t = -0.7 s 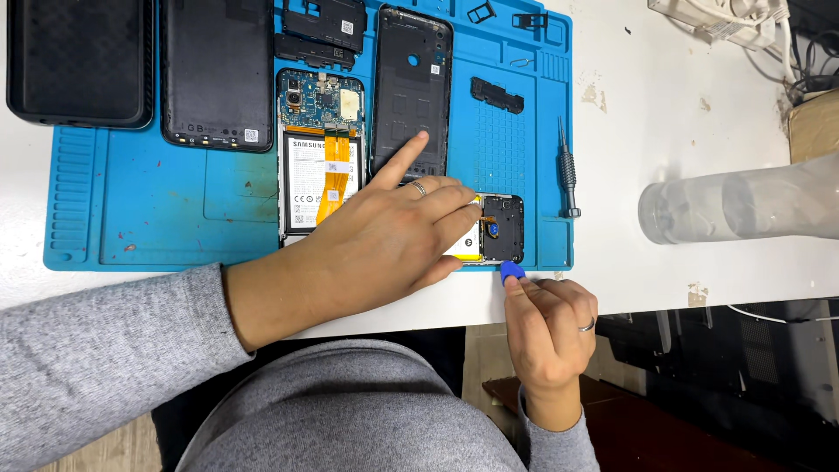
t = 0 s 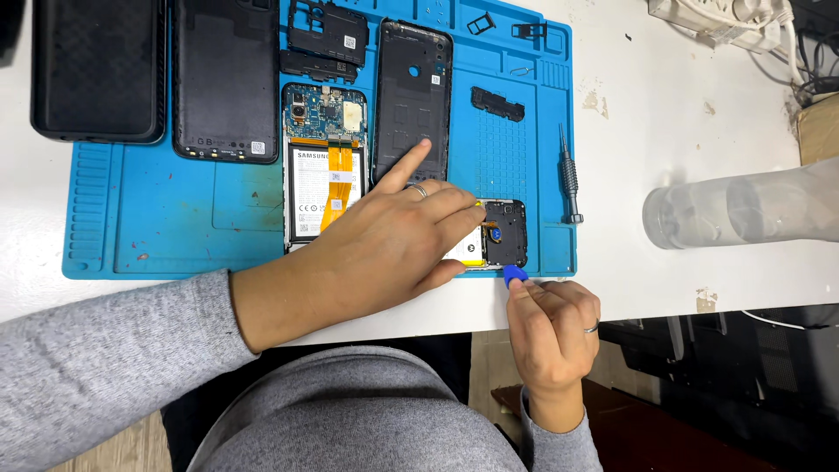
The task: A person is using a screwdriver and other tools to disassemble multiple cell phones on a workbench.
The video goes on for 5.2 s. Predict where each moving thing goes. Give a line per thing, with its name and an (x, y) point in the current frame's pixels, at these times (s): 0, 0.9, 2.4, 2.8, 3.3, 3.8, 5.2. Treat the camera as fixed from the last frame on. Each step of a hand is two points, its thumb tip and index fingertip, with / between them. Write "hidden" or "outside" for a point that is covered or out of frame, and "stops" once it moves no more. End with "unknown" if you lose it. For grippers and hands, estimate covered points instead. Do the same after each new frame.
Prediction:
black plastic motherboard cover: (506, 233) (506, 233) (513, 235) (511, 238) (514, 236) (516, 237) (486, 187)
left hand: (454, 269)/(480, 213) (504, 269)/(499, 213) (506, 268)/(505, 210) (502, 270)/(532, 195) (499, 268)/(536, 192) (504, 274)/(540, 192) (468, 237)/(506, 116)
right hand: (525, 279)/(517, 287) (524, 280)/(521, 288) (530, 274)/(527, 289) (528, 275)/(526, 291) (527, 274)/(525, 290) (526, 274)/(523, 289) (529, 244)/(516, 234)

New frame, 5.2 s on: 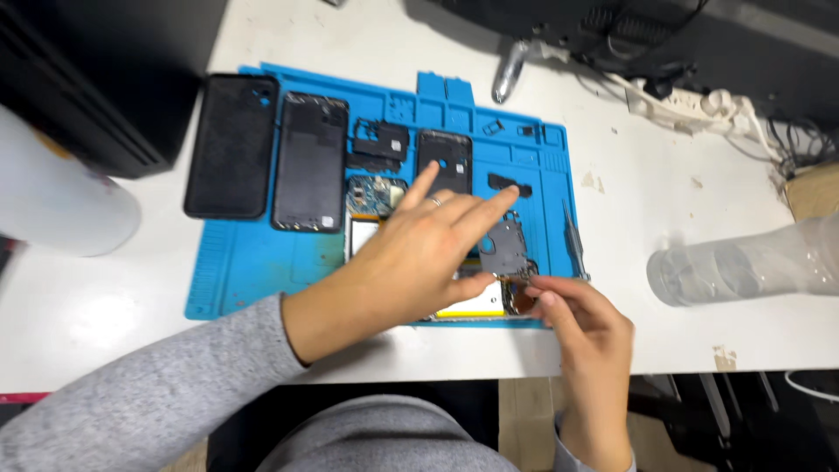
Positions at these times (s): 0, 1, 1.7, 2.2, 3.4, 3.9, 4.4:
black plastic motherboard cover: (505, 245) (506, 137) (473, 93) (469, 78) (476, 74) (470, 77) (480, 66)
left hand: (492, 282)/(516, 192) (385, 177)/(388, 126) (411, 78)/(413, 77) (439, 64)/(447, 60) (442, 74)/(458, 76) (441, 71)/(458, 71) (452, 83)/(459, 74)
right hand: (543, 290)/(532, 283) (523, 151)/(521, 164) (496, 95)/(495, 95) (496, 88)/(493, 82) (506, 71)/(502, 66) (499, 73)/(497, 77) (503, 73)/(506, 77)

